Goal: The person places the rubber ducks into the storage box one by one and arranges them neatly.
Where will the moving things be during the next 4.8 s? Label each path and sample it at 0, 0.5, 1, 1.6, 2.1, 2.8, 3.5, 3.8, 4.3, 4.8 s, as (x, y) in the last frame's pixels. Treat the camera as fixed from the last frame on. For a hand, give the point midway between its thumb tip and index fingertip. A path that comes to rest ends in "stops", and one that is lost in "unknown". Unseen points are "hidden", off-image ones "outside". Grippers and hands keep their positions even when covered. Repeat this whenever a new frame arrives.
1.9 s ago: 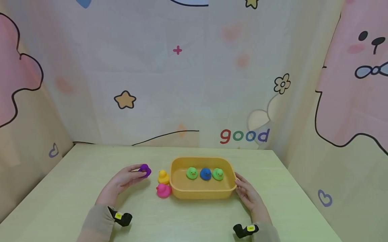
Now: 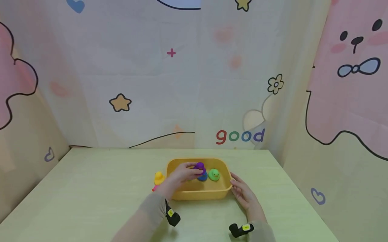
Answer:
purple rubber duck: (200, 169) (214, 176) (219, 180) (219, 185) stops
left hand: (202, 165) (217, 172) (222, 177) (220, 182) (217, 183) (188, 168) (164, 178) (162, 185) (164, 187) (162, 181)

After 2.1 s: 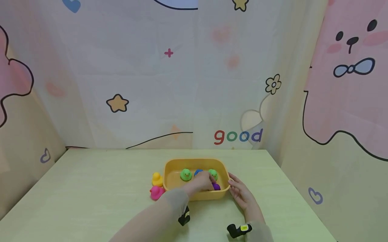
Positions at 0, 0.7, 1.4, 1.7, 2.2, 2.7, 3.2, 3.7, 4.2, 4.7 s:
pink rubber duck: (157, 193) (157, 193) (157, 193) (157, 193) (157, 192) (153, 186) (147, 175) (143, 175) (144, 174) (143, 169)
left hand: (215, 183) (186, 169) (161, 179) (160, 186) (162, 188) (159, 182) (154, 172) (152, 171) (151, 170) (151, 164)

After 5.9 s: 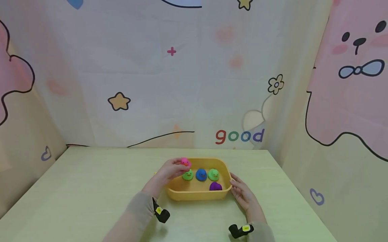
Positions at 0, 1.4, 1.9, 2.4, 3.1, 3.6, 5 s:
pink rubber duck: (186, 164) (202, 183) (203, 187) stops
yellow rubber duck: (159, 179) (159, 179) (159, 179) (159, 179) (159, 179) (159, 179) (151, 176)
left hand: (189, 161) (206, 180) (204, 183) (202, 179) (168, 162) (164, 169) (156, 171)

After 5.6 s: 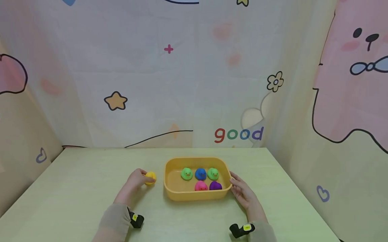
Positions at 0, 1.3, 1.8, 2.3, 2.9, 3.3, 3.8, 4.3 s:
yellow rubber duck: (150, 178) (150, 178) (148, 171) (148, 167) (147, 166) (151, 165) (162, 160) (176, 165)
left hand: (155, 174) (157, 175) (155, 167) (155, 164) (155, 163) (158, 161) (167, 156) (179, 161)

